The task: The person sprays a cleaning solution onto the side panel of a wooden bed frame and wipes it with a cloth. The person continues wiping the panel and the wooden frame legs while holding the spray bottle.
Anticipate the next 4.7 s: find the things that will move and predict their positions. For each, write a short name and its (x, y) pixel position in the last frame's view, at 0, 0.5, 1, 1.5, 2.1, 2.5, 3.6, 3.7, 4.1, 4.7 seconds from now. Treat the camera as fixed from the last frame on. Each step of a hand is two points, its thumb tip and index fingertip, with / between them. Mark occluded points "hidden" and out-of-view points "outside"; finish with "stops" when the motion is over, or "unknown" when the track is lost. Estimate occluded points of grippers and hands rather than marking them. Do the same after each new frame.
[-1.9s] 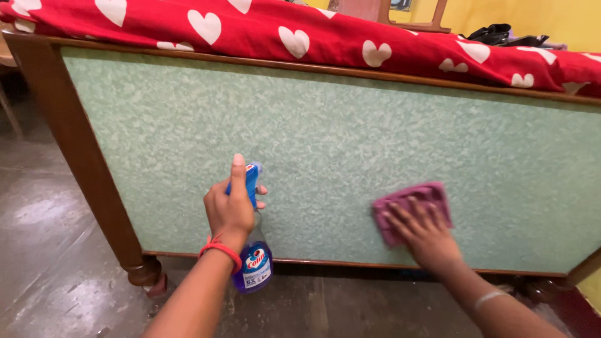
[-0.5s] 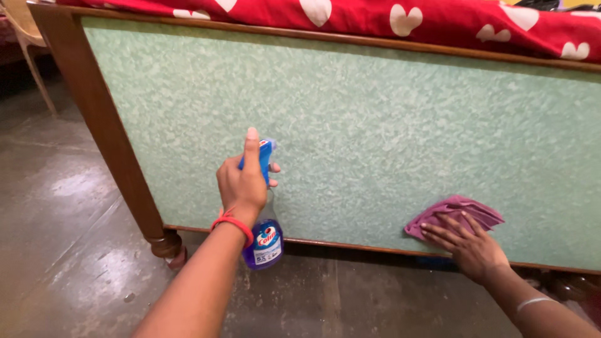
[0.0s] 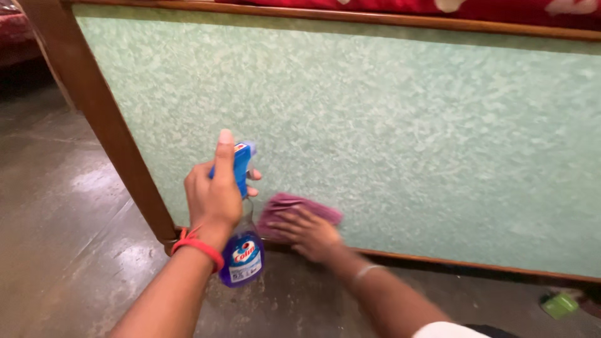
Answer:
blue spray bottle: (242, 230) (249, 221) (283, 217) (227, 222) (271, 225) (293, 226) (292, 218) (299, 220) (255, 217) (251, 213)
purple cleaning cloth: (297, 217) (336, 227) (460, 244) (265, 215) (426, 216) (434, 217) (493, 201) (505, 205) (321, 163) (398, 129)
left hand: (225, 132)/(253, 158) (229, 128)/(259, 154) (266, 125)/(290, 150) (201, 126)/(233, 153) (260, 131)/(282, 156) (292, 133)/(311, 160) (280, 127)/(302, 151) (290, 129)/(310, 152) (236, 126)/(266, 156) (226, 117)/(259, 146)
right hand: (294, 252)/(274, 229) (337, 257)/(318, 242) (459, 278)/(432, 258) (260, 250)/(244, 233) (429, 245)/(397, 219) (426, 243)/(406, 210) (448, 218)/(491, 186) (458, 214)/(514, 191) (295, 212)/(298, 164) (359, 156)/(379, 118)

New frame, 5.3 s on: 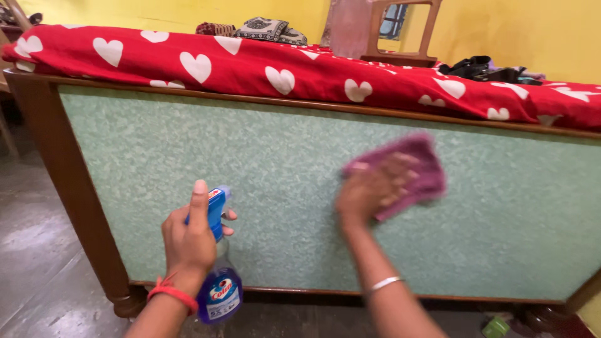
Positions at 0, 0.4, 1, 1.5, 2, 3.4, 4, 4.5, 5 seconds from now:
blue spray bottle: (219, 265) (185, 272) (242, 264) (268, 260) (281, 263) (287, 266) stops
purple cleaning cloth: (399, 176) (236, 257) (451, 166) (438, 170) (420, 172) (367, 180) (366, 182) stops
left hand: (198, 182)/(226, 203) (165, 189)/(198, 213) (227, 181)/(251, 202) (284, 190)/(277, 206) (301, 197)/(283, 213) (307, 208)/(297, 202) (308, 209)/(299, 200) (307, 211)/(299, 204) (308, 211)/(301, 205)
right hand: (361, 171)/(396, 164) (222, 286)/(206, 267) (415, 173)/(452, 153) (396, 173)/(428, 151) (380, 192)/(403, 156) (335, 213)/(341, 169) unknown

